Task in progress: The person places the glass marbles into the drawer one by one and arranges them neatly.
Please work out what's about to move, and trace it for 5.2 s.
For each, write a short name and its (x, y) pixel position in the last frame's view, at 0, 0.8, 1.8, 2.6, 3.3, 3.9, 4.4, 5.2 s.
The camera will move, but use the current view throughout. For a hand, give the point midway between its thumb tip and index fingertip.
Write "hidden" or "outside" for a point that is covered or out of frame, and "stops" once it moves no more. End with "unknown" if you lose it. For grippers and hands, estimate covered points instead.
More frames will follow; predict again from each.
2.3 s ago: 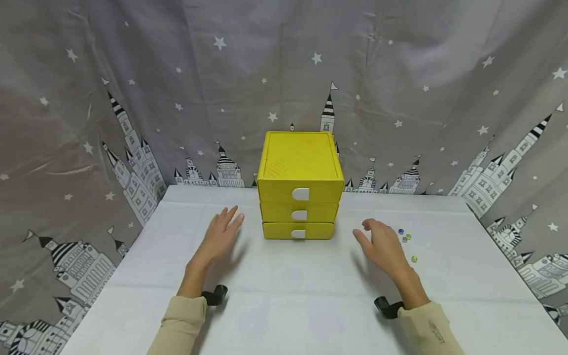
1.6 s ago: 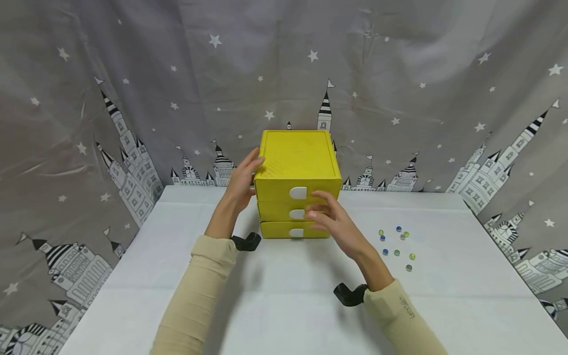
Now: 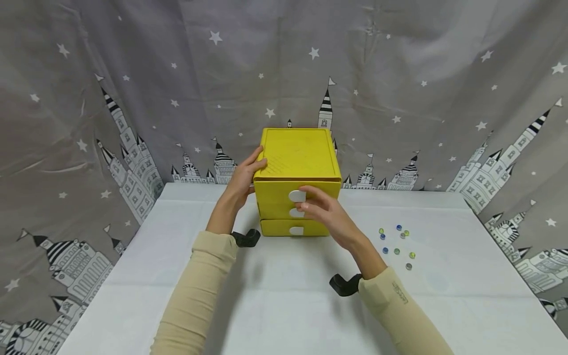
yellow plastic drawer with white handle: (297, 192) (298, 201) (298, 208) stops
right hand: (289, 196) (291, 217) (292, 233) (312, 246) (351, 250) (377, 241) (376, 241) (375, 248)

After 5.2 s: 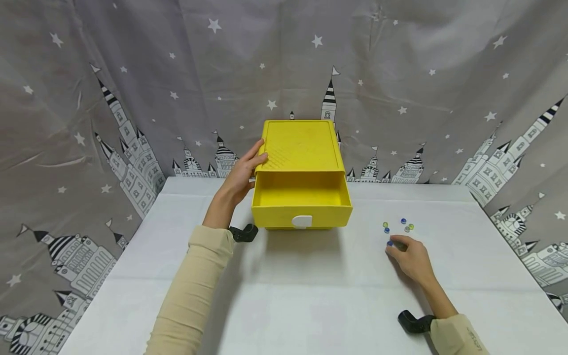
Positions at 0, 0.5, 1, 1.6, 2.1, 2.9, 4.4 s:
blue glass marble: (390, 244) (389, 243) (389, 244) (390, 242) (391, 241) (395, 231) (374, 210)
right hand: (379, 242) (380, 243) (379, 245) (380, 244) (381, 243) (383, 232) (363, 212)

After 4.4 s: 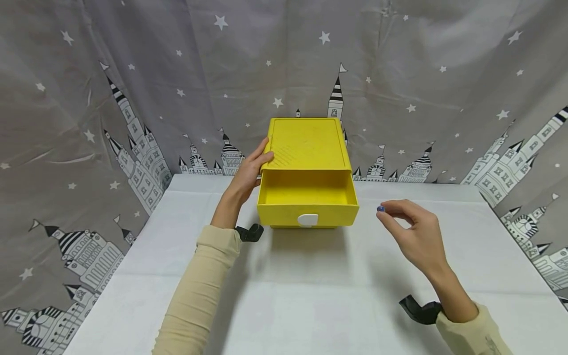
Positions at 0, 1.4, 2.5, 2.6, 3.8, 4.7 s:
blue glass marble: (381, 209) (320, 182) hidden hidden hidden hidden
right hand: (369, 211) (308, 185) (310, 186) (309, 189) (347, 227) (409, 247)

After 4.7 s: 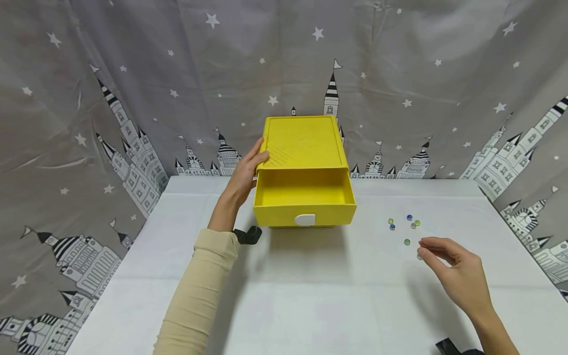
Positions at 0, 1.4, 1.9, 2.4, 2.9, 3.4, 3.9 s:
right hand: (407, 245) (399, 237) (397, 238) (397, 240) stops

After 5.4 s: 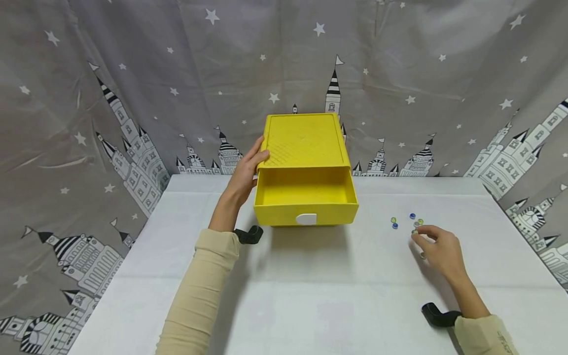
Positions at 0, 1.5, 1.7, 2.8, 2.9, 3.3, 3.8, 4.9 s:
green glass marble: (414, 233) (405, 220) (402, 220) (367, 199) (362, 197) (353, 193) (348, 191) hidden
right hand: (403, 232) (394, 222) (391, 221) (356, 201) (351, 200) (341, 193) stops

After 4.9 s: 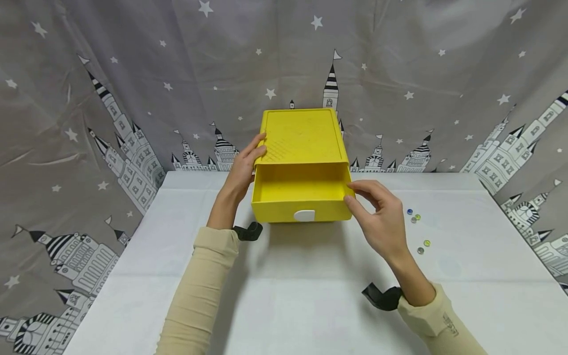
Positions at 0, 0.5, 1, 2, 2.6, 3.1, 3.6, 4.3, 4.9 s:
right hand: (336, 191) (348, 198) (360, 217) (412, 236) (424, 236) (424, 232) (419, 240) (416, 243) (416, 244)

